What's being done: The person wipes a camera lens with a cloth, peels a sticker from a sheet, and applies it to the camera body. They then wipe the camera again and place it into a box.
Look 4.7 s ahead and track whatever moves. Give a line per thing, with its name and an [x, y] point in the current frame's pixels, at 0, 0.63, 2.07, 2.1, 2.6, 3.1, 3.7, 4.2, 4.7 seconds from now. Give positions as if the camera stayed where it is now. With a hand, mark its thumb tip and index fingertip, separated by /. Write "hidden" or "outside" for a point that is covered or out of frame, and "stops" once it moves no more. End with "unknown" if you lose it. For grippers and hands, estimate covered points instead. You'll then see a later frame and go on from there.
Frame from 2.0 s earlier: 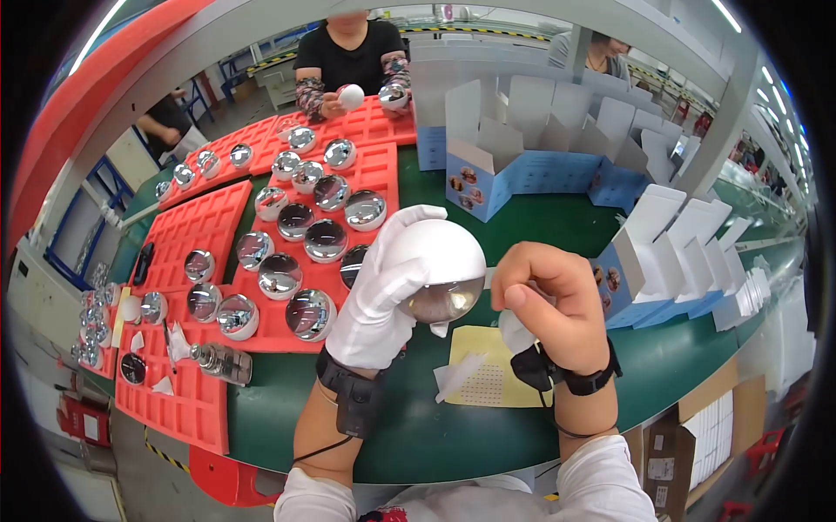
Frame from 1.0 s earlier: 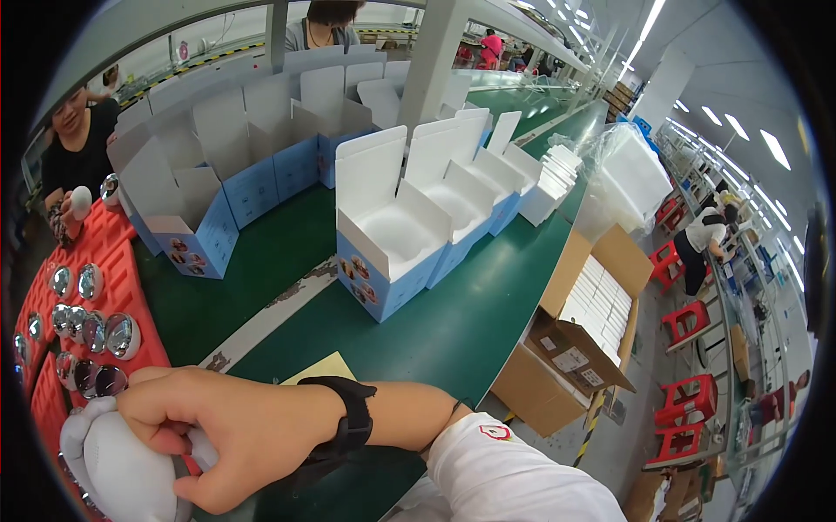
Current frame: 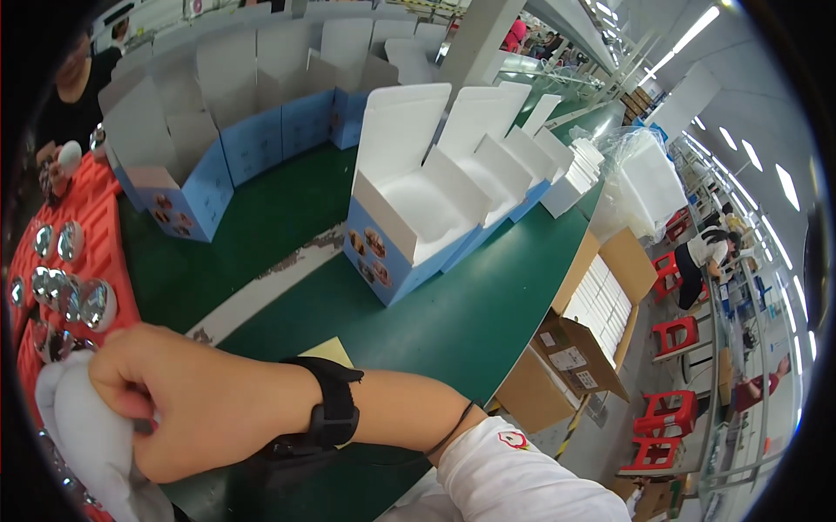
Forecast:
white spherical camera with dark dome: [94, 418] [106, 456] hidden hidden hidden [172, 518] outside outside [174, 517]
small white wiping cloth: [146, 423] [174, 450] outside outside outside [251, 491] [262, 503] [272, 494] [268, 496]
left hand: [152, 462]/[105, 386] [125, 460]/[70, 397] unknown
right hand: [151, 449]/[156, 400] [180, 478]/[178, 424] outside outside outside outside/[246, 484] outside/[259, 508] outside/[275, 496] outside/[269, 480]

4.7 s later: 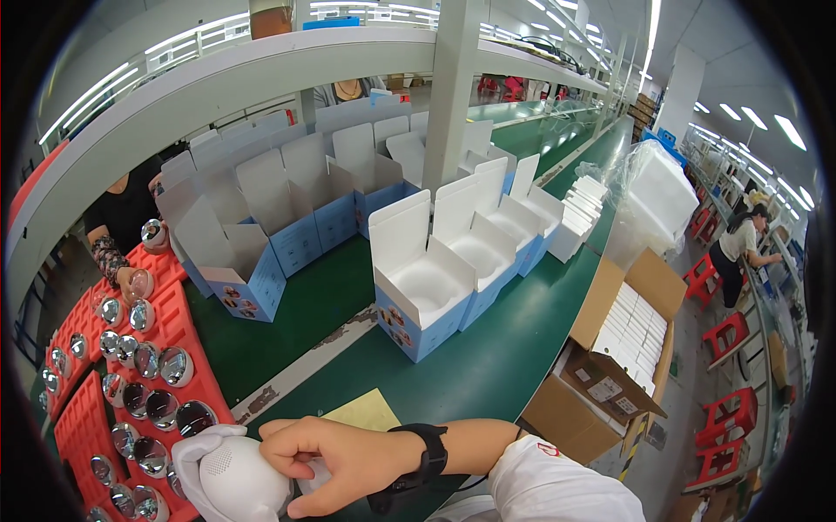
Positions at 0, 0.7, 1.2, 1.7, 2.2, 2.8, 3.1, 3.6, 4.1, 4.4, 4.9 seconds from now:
white spherical camera with dark dome: [244, 480] [252, 477] [259, 477] [250, 478] [251, 476] [253, 432] [253, 442] [254, 440] [264, 445] [274, 447] [277, 453]
small white wiping cloth: [313, 475] [316, 460] [315, 458] hidden hidden [317, 449] [308, 426] [313, 432] stops
left hand: [279, 478]/[221, 440] [284, 481]/[226, 437] [290, 485]/[222, 440] [278, 484]/[218, 439] [280, 484]/[222, 439] [248, 432]/[243, 397] [236, 434]/[246, 401] [258, 430]/[241, 401] [246, 438]/[255, 402] [257, 435]/[264, 406] [252, 434]/[270, 412]
right hand: [296, 494]/[316, 463] [310, 490]/[327, 462] [315, 489]/[328, 462] [300, 503]/[313, 465] [306, 492]/[316, 460] [298, 444]/[306, 424] [292, 431]/[278, 426] [300, 427]/[283, 433] [304, 434]/[292, 433] [305, 440]/[296, 440] [305, 448]/[292, 441]

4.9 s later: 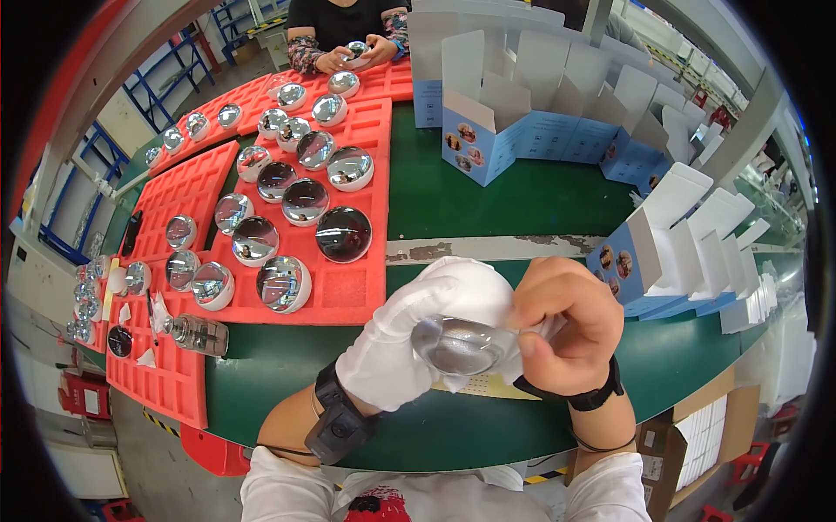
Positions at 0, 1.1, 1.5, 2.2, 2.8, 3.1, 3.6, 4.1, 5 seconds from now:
white spherical camera with dark dome: [464, 324] [466, 333] [467, 334] [452, 325] [465, 338] [462, 336] [454, 336] [462, 336] [459, 345]
small white wiping cloth: [541, 333] [525, 363] [516, 375] hidden hidden [518, 384] hidden hidden hidden
left hand: [457, 285]/[487, 273] [467, 300]/[487, 276] [449, 290]/[484, 275] [469, 323]/[463, 259] [456, 305]/[483, 278] [432, 298]/[485, 276] [435, 314]/[465, 262] [457, 358]/[470, 270] [446, 364]/[490, 297]
right hand: [511, 338]/[514, 324] [509, 352]/[519, 340] [520, 362]/[528, 351] [516, 342]/[515, 346] [513, 359]/[518, 353] [521, 371]/[529, 363] [517, 365]/[521, 354] [512, 342]/[505, 332] [519, 352]/[516, 353]

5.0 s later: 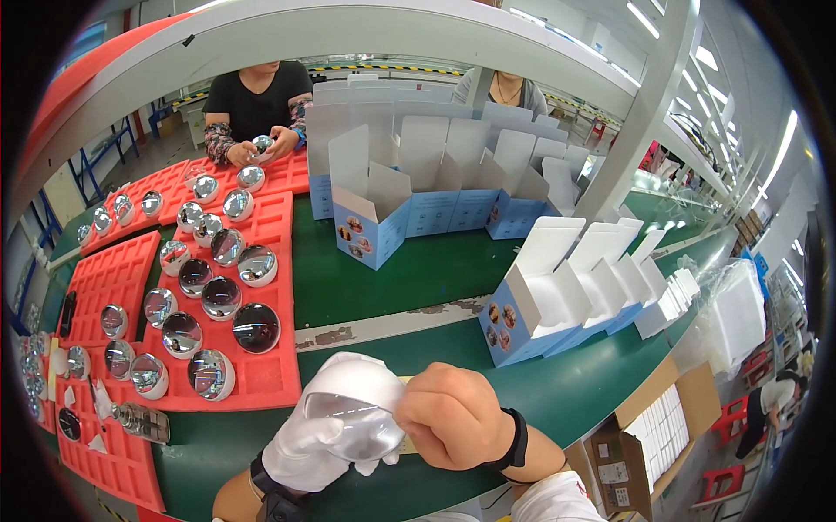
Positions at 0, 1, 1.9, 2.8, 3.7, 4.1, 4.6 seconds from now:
white spherical camera with dark dome: [354, 411] [357, 394] [358, 390] [349, 393] [372, 399] [381, 407] [381, 393]
small white wiping cloth: hidden [435, 397] [416, 411] [417, 414] [430, 401] [435, 395] [441, 409]
left hand: [340, 425]/[377, 370] [317, 386]/[386, 371] [343, 413]/[386, 371] [340, 425]/[374, 358] [383, 423]/[388, 348] [384, 420]/[395, 356] [380, 407]/[393, 364]
right hand: [404, 410]/[396, 410] [410, 398]/[409, 381] [415, 391]/[417, 388] [415, 405]/[403, 382] [418, 377]/[417, 376] [436, 394]/[445, 397] [466, 446]/[486, 437]

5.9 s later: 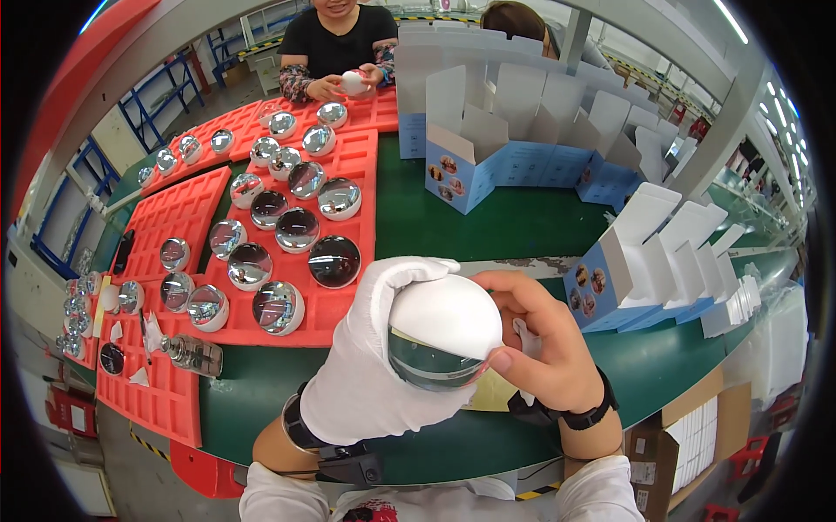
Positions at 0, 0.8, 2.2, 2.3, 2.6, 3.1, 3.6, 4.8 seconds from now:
white spherical camera with dark dome: [444, 333] [444, 340] [423, 340] [422, 340] [423, 336] [423, 340] [421, 325] [425, 332]
small white wiping cloth: [528, 345] [501, 363] [500, 376] [501, 375] [505, 371] [511, 363] [511, 352] [513, 356]
left hand: [476, 382]/[446, 276] [458, 365]/[450, 282] [454, 341]/[444, 290] [455, 341]/[445, 291] [446, 337]/[443, 285] [453, 336]/[447, 292] [436, 303]/[437, 275] [447, 317]/[441, 277]
right hand: [484, 362]/[477, 282] [476, 373]/[455, 278] [474, 373]/[486, 371] [474, 371]/[485, 370] [472, 364]/[486, 365] [466, 374]/[498, 371] [475, 364]/[497, 363] [476, 364]/[506, 361]

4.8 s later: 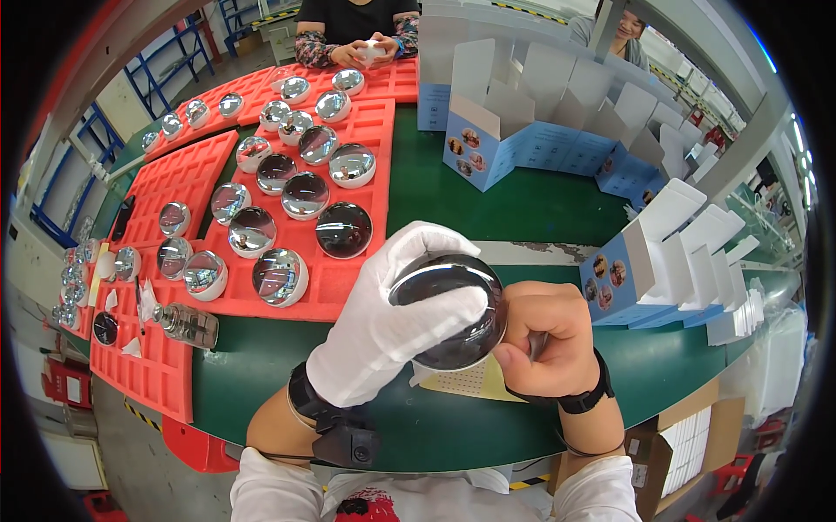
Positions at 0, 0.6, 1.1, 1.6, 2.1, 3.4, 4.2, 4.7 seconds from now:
white spherical camera with dark dome: [447, 312] [447, 309] [445, 306] [441, 304] [452, 312] [467, 326] [450, 333] [452, 344]
small white wiping cloth: [537, 345] [534, 344] [533, 347] [533, 350] hidden [537, 349] [551, 361] [550, 357]
left hand: [477, 296]/[467, 251] [469, 287]/[469, 255] [472, 293]/[464, 257] [450, 281]/[455, 244] [460, 301]/[458, 250] [466, 299]/[480, 262] [479, 360]/[467, 259] [488, 371]/[485, 282]
right hand: [497, 350]/[529, 349] [496, 348]/[526, 350] [489, 336]/[515, 347] [488, 345]/[500, 334] [502, 329]/[509, 327] [588, 297]/[575, 295] [514, 375]/[530, 368] [506, 373]/[533, 367]

